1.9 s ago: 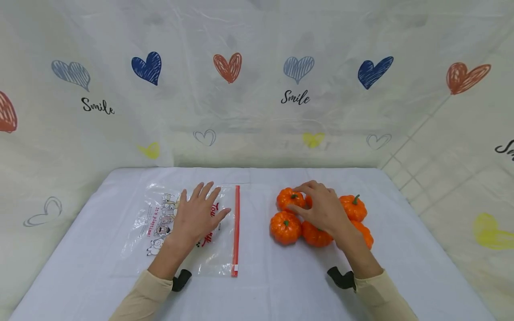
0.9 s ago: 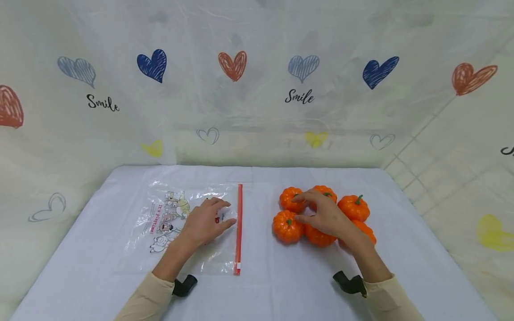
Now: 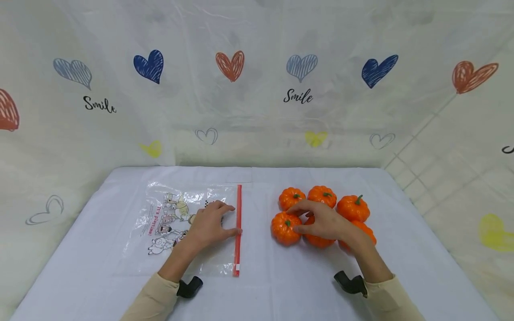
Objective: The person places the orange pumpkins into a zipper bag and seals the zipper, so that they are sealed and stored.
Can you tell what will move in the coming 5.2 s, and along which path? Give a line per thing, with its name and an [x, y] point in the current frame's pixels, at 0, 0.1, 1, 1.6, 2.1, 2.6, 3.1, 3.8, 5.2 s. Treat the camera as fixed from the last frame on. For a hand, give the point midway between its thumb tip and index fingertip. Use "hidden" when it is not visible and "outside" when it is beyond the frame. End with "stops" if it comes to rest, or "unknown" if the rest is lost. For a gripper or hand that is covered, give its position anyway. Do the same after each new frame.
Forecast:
clear printed zipper bag with red seal: [186, 227] [186, 227] [185, 227] [181, 222] [178, 220] stops
small orange pumpkin: [287, 227] [287, 228] [283, 221] [279, 211] [276, 203] [268, 199] [258, 196] [250, 196] [242, 197]
left hand: [244, 221] [245, 222] [239, 230] [235, 222] [231, 220] [231, 218] [232, 217] [230, 216] [228, 213]
right hand: [298, 224] [297, 224] [292, 222] [288, 212] [287, 203] [278, 199] [268, 197] [259, 196] [252, 194]

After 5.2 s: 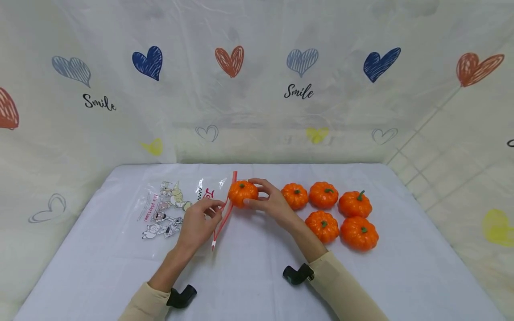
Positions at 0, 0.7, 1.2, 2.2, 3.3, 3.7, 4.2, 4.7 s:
small orange pumpkin: [243, 193] [242, 198] [239, 198] [235, 205] [231, 200] [229, 198] stops
right hand: [253, 191] [251, 195] [249, 195] [248, 201] [244, 198] stops

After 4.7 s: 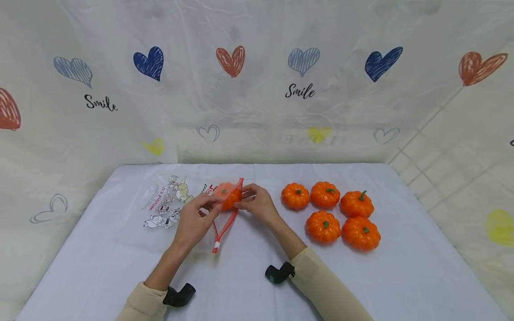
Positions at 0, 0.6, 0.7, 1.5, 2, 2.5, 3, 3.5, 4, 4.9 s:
right hand: [244, 198] [251, 197] [253, 196] [280, 185] [289, 181] [299, 179] [307, 180] [309, 187] [302, 190] [296, 193]

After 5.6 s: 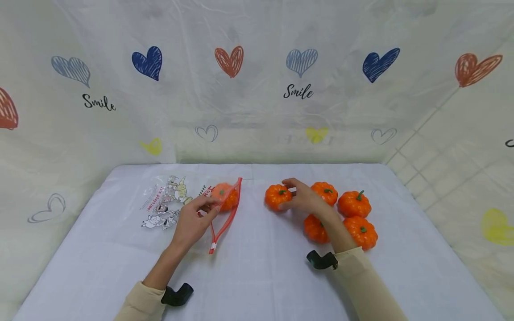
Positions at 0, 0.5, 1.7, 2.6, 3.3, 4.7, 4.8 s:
small orange pumpkin: [279, 197] [274, 198] [262, 197] [253, 202] [245, 205] [235, 204] [235, 204]
right hand: [287, 194] [285, 197] [273, 196] [263, 202] [255, 203] [249, 204] [249, 204]

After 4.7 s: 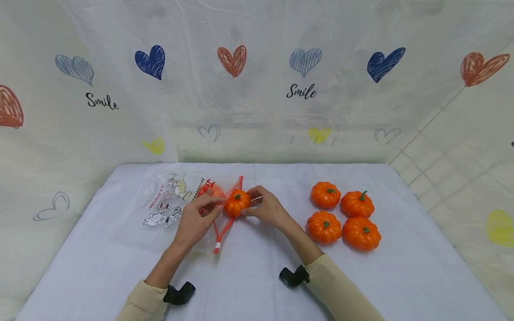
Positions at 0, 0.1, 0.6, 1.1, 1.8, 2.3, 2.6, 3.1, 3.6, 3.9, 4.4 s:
right hand: [251, 204] [251, 204] [248, 202] [246, 199] [245, 199] [247, 199] [251, 199] [264, 195] [279, 192] [285, 192] [293, 193]

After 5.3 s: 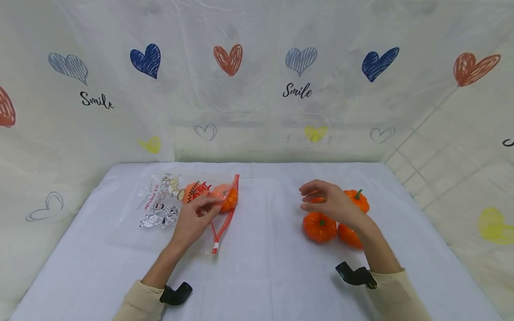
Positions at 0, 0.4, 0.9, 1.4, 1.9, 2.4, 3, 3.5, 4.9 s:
small orange pumpkin: [320, 226] [320, 226] [317, 225] [317, 225] [309, 226] [302, 225] [296, 219] [290, 209] [267, 205]
right hand: [308, 200] [314, 207] [323, 206] [328, 214] [322, 222] [312, 224] [307, 218] [300, 208] [279, 202]

